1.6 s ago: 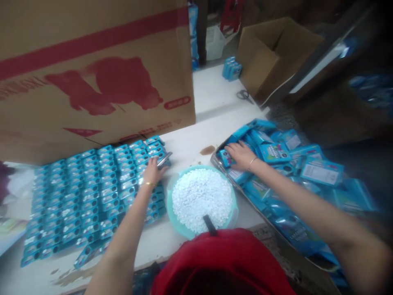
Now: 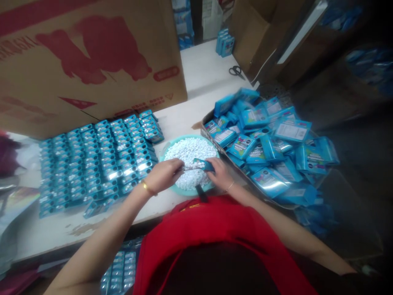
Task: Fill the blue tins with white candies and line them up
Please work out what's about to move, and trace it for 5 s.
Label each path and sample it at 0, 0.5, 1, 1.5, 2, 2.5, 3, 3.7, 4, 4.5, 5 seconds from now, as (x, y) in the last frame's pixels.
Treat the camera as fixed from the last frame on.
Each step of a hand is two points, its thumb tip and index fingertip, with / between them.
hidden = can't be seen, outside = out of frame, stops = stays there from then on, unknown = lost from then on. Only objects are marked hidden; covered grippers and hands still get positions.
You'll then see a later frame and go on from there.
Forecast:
metal scoop: (189, 167) (189, 162) (185, 172) (187, 168) (181, 163) (188, 170) (189, 167) (182, 170) (188, 170) (187, 168) (181, 162)
blue candy tin: (203, 166) (204, 165) (212, 160) (204, 165) (207, 164) (216, 163) (203, 164) (213, 161) (216, 162) (203, 164) (203, 165)
left hand: (183, 171)/(184, 170) (177, 168)/(179, 168) (187, 173)/(187, 171) (179, 172)/(181, 170) (172, 170)/(172, 170) (189, 171)/(189, 168) (181, 171)/(183, 170) (182, 174)/(182, 173) (188, 171)/(188, 168) (179, 171)/(181, 169) (171, 171)/(171, 171)
right hand: (208, 170)/(204, 161) (207, 170)/(205, 161) (214, 167)/(218, 158) (208, 170)/(206, 162) (210, 170)/(210, 160) (216, 169)/(221, 159) (209, 171)/(205, 161) (214, 167)/(217, 158) (215, 168)/(220, 159) (208, 171)/(204, 161) (208, 170)/(206, 161)

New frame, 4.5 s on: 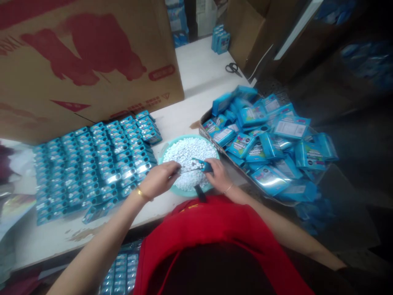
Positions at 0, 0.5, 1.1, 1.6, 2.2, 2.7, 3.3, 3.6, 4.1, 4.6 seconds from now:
metal scoop: (187, 170) (180, 164) (187, 173) (187, 166) (193, 154) (154, 134) (170, 170) (180, 180) stops
blue candy tin: (202, 166) (203, 166) (213, 163) (201, 166) (189, 161) (152, 139) (153, 143) stops
blue candy tin: (225, 136) (225, 136) (225, 136) (225, 136) (225, 136) (226, 133) (228, 139) (225, 175) (205, 165) (199, 168)
left hand: (179, 174)/(180, 172) (170, 173)/(170, 173) (183, 176)/(182, 172) (179, 173)/(180, 172) (184, 164)/(183, 158) (152, 142)/(150, 139) (164, 176)/(165, 174) (178, 184)/(179, 184) (181, 181)/(181, 182) (181, 182)/(181, 182)
right hand: (208, 171)/(203, 162) (208, 171)/(205, 162) (213, 169)/(217, 159) (204, 171)/(202, 162) (194, 166)/(194, 154) (224, 147)/(215, 137) (236, 133)/(231, 132) (226, 162)/(221, 160) (201, 161)/(201, 151) (198, 161)/(198, 153)

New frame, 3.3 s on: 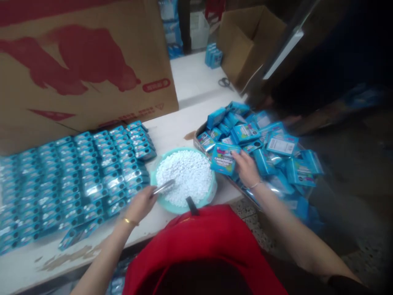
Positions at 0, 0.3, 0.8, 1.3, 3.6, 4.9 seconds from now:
metal scoop: (165, 187) (175, 196) (176, 195) (176, 194) (174, 185) (181, 189)
blue candy tin: (225, 159) (222, 195) (201, 183) (195, 186) (205, 171) (205, 172)
left hand: (157, 195)/(158, 191) (172, 202)/(173, 201) (175, 198)/(175, 198) (176, 199)/(176, 198) (180, 189)/(181, 184) (182, 189)/(182, 186)
right hand: (233, 154)/(227, 151) (223, 182)/(217, 177) (197, 178)/(197, 167) (194, 178)/(193, 168) (202, 181)/(203, 170) (206, 180)/(209, 168)

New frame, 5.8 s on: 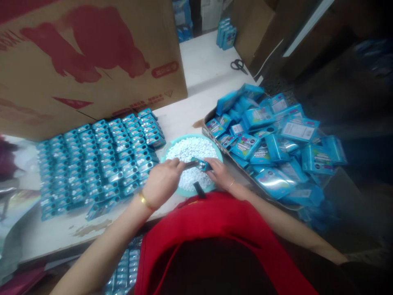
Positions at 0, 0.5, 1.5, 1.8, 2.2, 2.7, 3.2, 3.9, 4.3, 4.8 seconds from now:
metal scoop: (190, 165) (188, 172) (180, 164) (190, 172) (188, 172) (189, 166) (196, 149) (153, 144) (179, 178) (189, 173)
blue candy tin: (201, 165) (209, 158) (202, 163) (211, 155) (209, 157) (198, 165) (193, 155) (152, 144) (156, 146) (156, 146)
blue candy tin: (245, 147) (245, 147) (245, 147) (245, 147) (245, 147) (245, 147) (245, 147) (243, 141) (224, 163) (217, 164)
left hand: (177, 171)/(179, 171) (190, 174)/(191, 171) (171, 173)/(171, 173) (189, 175)/(190, 174) (180, 176)/(180, 173) (178, 172)/(183, 175) (186, 160)/(186, 154) (155, 148)/(151, 142) (175, 182)/(175, 183) (184, 175)/(185, 171)
right hand: (207, 170)/(203, 161) (212, 165)/(214, 154) (208, 169)/(205, 158) (213, 163)/(215, 152) (212, 165)/(213, 154) (203, 170)/(199, 160) (216, 156)/(224, 139) (237, 148)/(248, 134) (223, 167)/(228, 155) (218, 171)/(221, 161)

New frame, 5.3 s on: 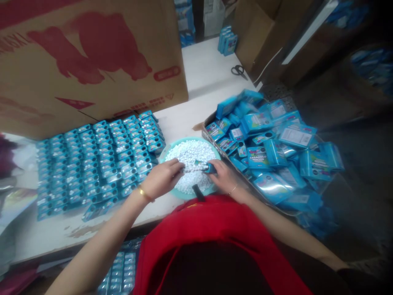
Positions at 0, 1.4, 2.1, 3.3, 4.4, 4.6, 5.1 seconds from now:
metal scoop: (190, 167) (185, 171) (178, 174) (196, 166) (192, 168) (197, 167) (187, 171)
blue candy tin: (205, 167) (209, 165) (210, 164) (202, 166) (203, 165) (201, 166) (214, 160)
left hand: (183, 173)/(185, 170) (180, 175)/(181, 171) (175, 177)/(175, 178) (182, 170)/(183, 171) (185, 173)/(185, 172) (187, 171)/(187, 173) (186, 175)/(187, 176)
right hand: (210, 172)/(207, 164) (211, 170)/(211, 161) (212, 169)/(213, 160) (208, 171)/(205, 162) (209, 171)/(206, 162) (207, 172)/(204, 162) (214, 168)/(219, 158)

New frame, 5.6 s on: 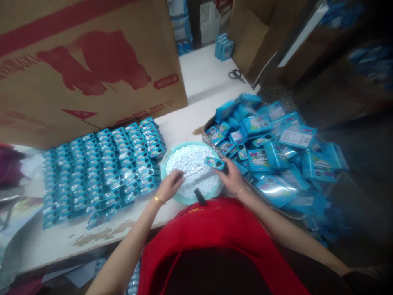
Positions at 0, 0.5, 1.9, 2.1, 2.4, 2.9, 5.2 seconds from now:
metal scoop: (192, 173) (196, 172) (141, 155) (143, 155) (152, 153) (159, 152) (180, 162)
blue candy tin: (216, 164) (201, 171) (146, 164) (147, 162) (150, 161) hidden hidden
blue candy tin: (275, 156) (275, 156) (236, 181) (226, 189) (222, 186) (245, 198) (239, 174)
left hand: (185, 179)/(186, 176) (186, 178)/(186, 180) (148, 165)/(143, 162) (150, 164)/(143, 162) (152, 163)/(148, 161) (159, 158)/(154, 154) (182, 171)/(182, 168)
right hand: (216, 170)/(220, 160) (207, 176)/(205, 167) (233, 168)/(237, 169) (219, 176)/(224, 178) (220, 176)/(224, 178) (249, 193)/(248, 189) (241, 163)/(236, 163)

